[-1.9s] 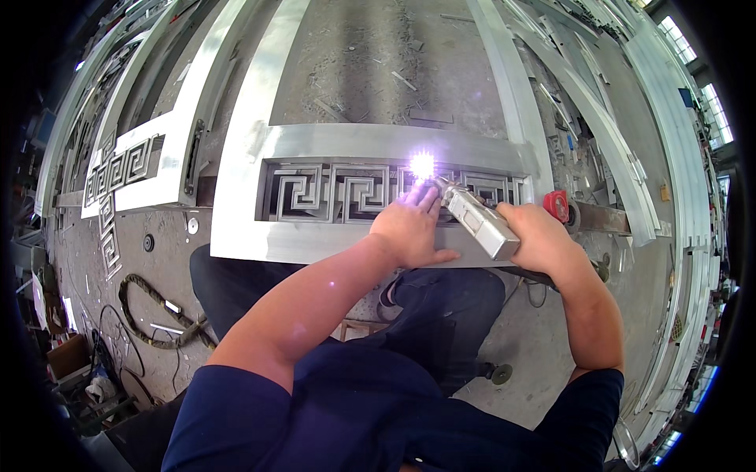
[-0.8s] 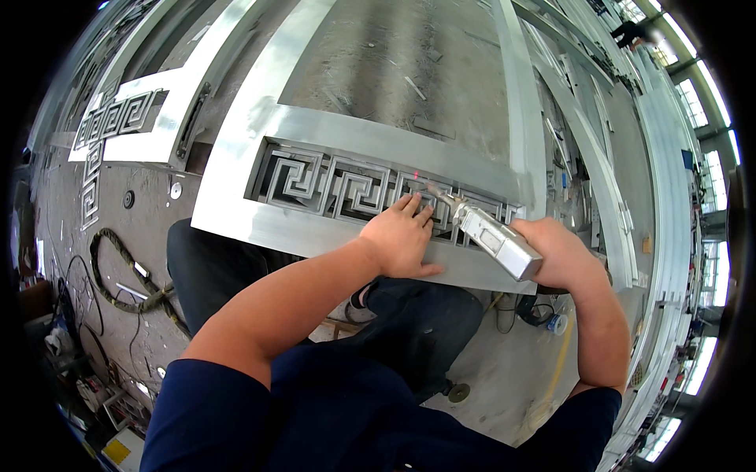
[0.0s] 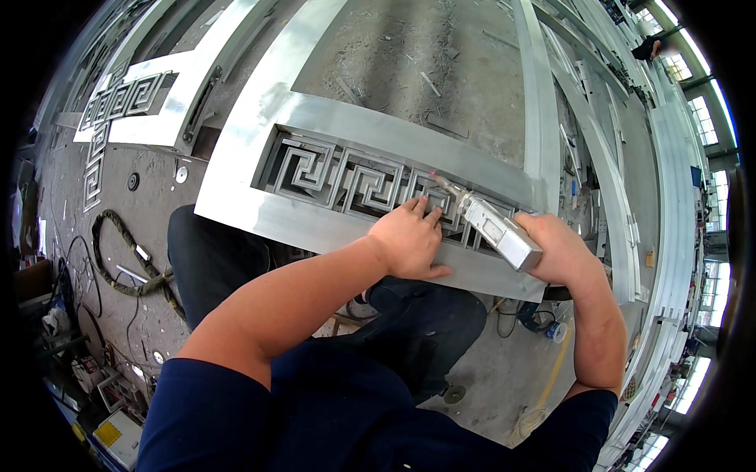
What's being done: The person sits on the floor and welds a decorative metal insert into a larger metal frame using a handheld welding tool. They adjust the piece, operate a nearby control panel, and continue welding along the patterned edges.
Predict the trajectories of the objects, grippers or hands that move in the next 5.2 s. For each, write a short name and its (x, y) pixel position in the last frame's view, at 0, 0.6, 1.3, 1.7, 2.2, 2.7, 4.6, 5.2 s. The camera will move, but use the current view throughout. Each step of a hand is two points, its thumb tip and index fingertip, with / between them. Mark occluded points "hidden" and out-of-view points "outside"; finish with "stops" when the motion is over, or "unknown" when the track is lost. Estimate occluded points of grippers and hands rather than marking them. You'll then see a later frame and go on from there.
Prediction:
silver handheld laser welding gun: (501, 232) (497, 233) (501, 237) (506, 239) (544, 259) (557, 187) (519, 172) (519, 172)
red tape measure: (560, 247) (560, 247) (560, 247) (560, 247) (560, 247) hidden (187, 122) (217, 131)
left hand: (444, 271)/(428, 222) (443, 270)/(428, 221) (445, 270)/(425, 222) (444, 270)/(426, 221) (443, 271)/(428, 221) (439, 264)/(426, 221) (190, 116)/(196, 121) (205, 126)/(202, 123)
right hand: (517, 258)/(522, 238) (514, 257)/(520, 238) (515, 261)/(521, 240) (517, 264)/(524, 245) (545, 286)/(547, 263) (541, 211)/(561, 196) (389, 245)/(421, 222) (392, 245)/(409, 230)

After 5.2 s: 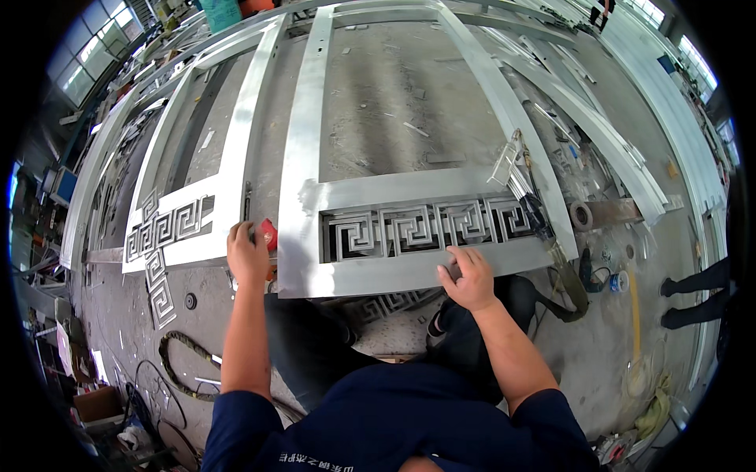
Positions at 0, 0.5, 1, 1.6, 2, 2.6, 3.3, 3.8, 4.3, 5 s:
silver handheld laser welding gun: (510, 166) (510, 166) (510, 166) (510, 166) (512, 170) (564, 155) (384, 186) (373, 185) (378, 193) (385, 194)
left hand: (258, 232)/(253, 231) (406, 321)/(396, 310) (396, 274)/(391, 262) (296, 259)/(281, 245) (348, 225)/(342, 179) (374, 227)/(384, 176) (375, 230)/(388, 176) (378, 235)/(389, 175) stops
right hand: (440, 267)/(448, 250) (440, 267)/(446, 251) (441, 267)/(446, 253) (447, 267)/(450, 253) (524, 203)/(534, 184) (567, 191)/(578, 179) (420, 209)/(413, 203) (400, 210)/(397, 206) (403, 216)/(406, 209) (409, 215)/(411, 208)

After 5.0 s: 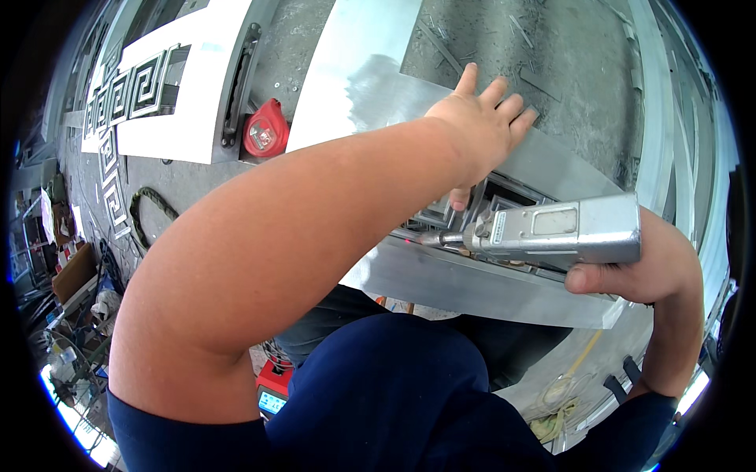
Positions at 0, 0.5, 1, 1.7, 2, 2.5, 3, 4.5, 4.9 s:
silver handheld laser welding gun: (555, 230) (547, 226) (553, 227) (565, 237) (577, 245) (555, 257) (546, 263) (574, 277) (550, 275)
right hand: (562, 292)/(553, 236) (544, 284)/(536, 240) (541, 281)/(533, 238) (557, 287)/(540, 238) (568, 295)/(559, 246) (551, 308)/(561, 260) (544, 307)/(551, 275) (563, 320)/(571, 288) (548, 319)/(553, 288)

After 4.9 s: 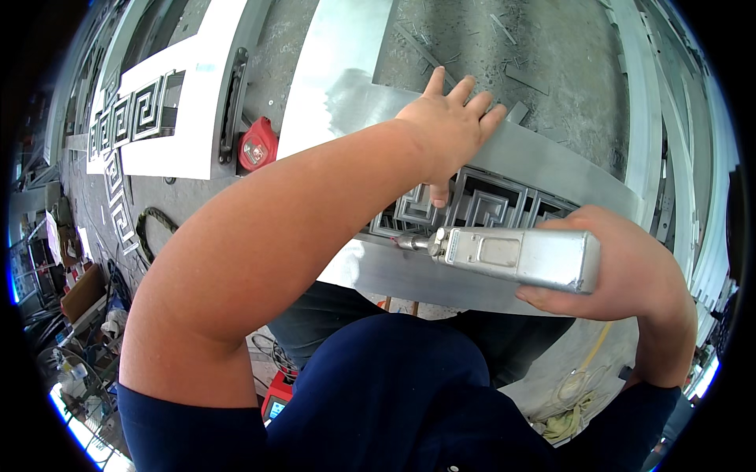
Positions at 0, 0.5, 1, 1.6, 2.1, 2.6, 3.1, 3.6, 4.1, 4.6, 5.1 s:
silver handheld laser welding gun: (516, 254) (512, 252) (510, 245) (523, 249) (532, 251) (575, 243) (527, 233) (519, 236) (518, 237) (532, 240) (550, 239)
right hand: (530, 303)/(535, 272) (527, 299)/(532, 272) (525, 300)/(535, 246) (538, 297)/(540, 266) (544, 301)/(548, 266) (571, 308)/(566, 254) (532, 284)/(531, 247) (526, 286)/(531, 251) (524, 290)/(536, 250) (535, 291)/(547, 250) (551, 298)/(551, 264)

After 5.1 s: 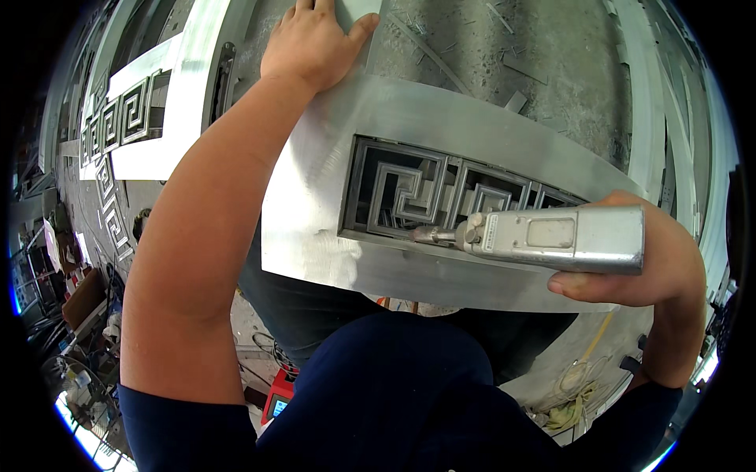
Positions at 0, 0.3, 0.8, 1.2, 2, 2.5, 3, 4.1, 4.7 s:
silver handheld laser welding gun: (558, 237) (533, 236) (526, 240) (524, 238) (562, 240) (681, 206) (663, 173) (645, 166) (645, 166)
left hand: (370, 16)/outside (367, 17)/outside (369, 15)/outside (370, 13)/outside (369, 15)/outside (361, 21)/outside (350, 21)/outside (330, 8)/outside (397, 300)/(397, 286)
right hand: (559, 300)/(558, 262) (541, 290)/(546, 251) (533, 294)/(544, 243) (532, 291)/(549, 241) (567, 292)/(574, 248) (659, 242)/(665, 231) (644, 202)/(662, 181) (567, 353)/(588, 349) (538, 361)/(536, 352)

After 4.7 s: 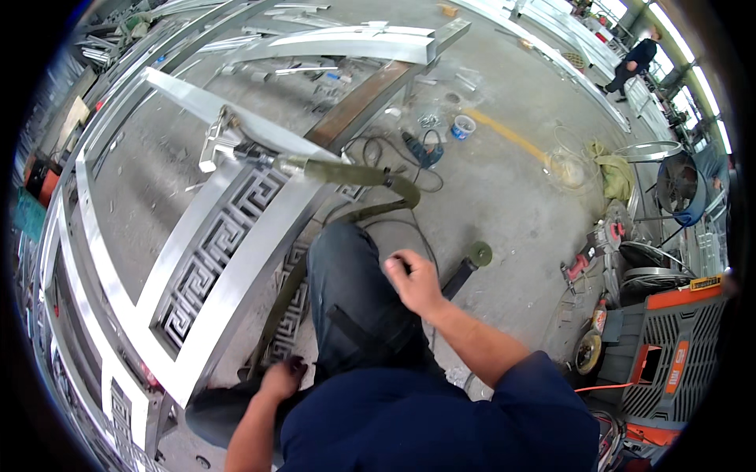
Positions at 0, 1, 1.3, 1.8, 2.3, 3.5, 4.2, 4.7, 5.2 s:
left hand: (304, 370)/(302, 363) (360, 316)/(353, 317) (302, 318)/(296, 313) (275, 305)/(271, 292) (235, 258)/(190, 229) unknown
right hand: (383, 266)/(386, 263) (336, 232)/(342, 224) (336, 232)/(341, 226) (327, 237)/(334, 231) (322, 238)/(330, 230) stops

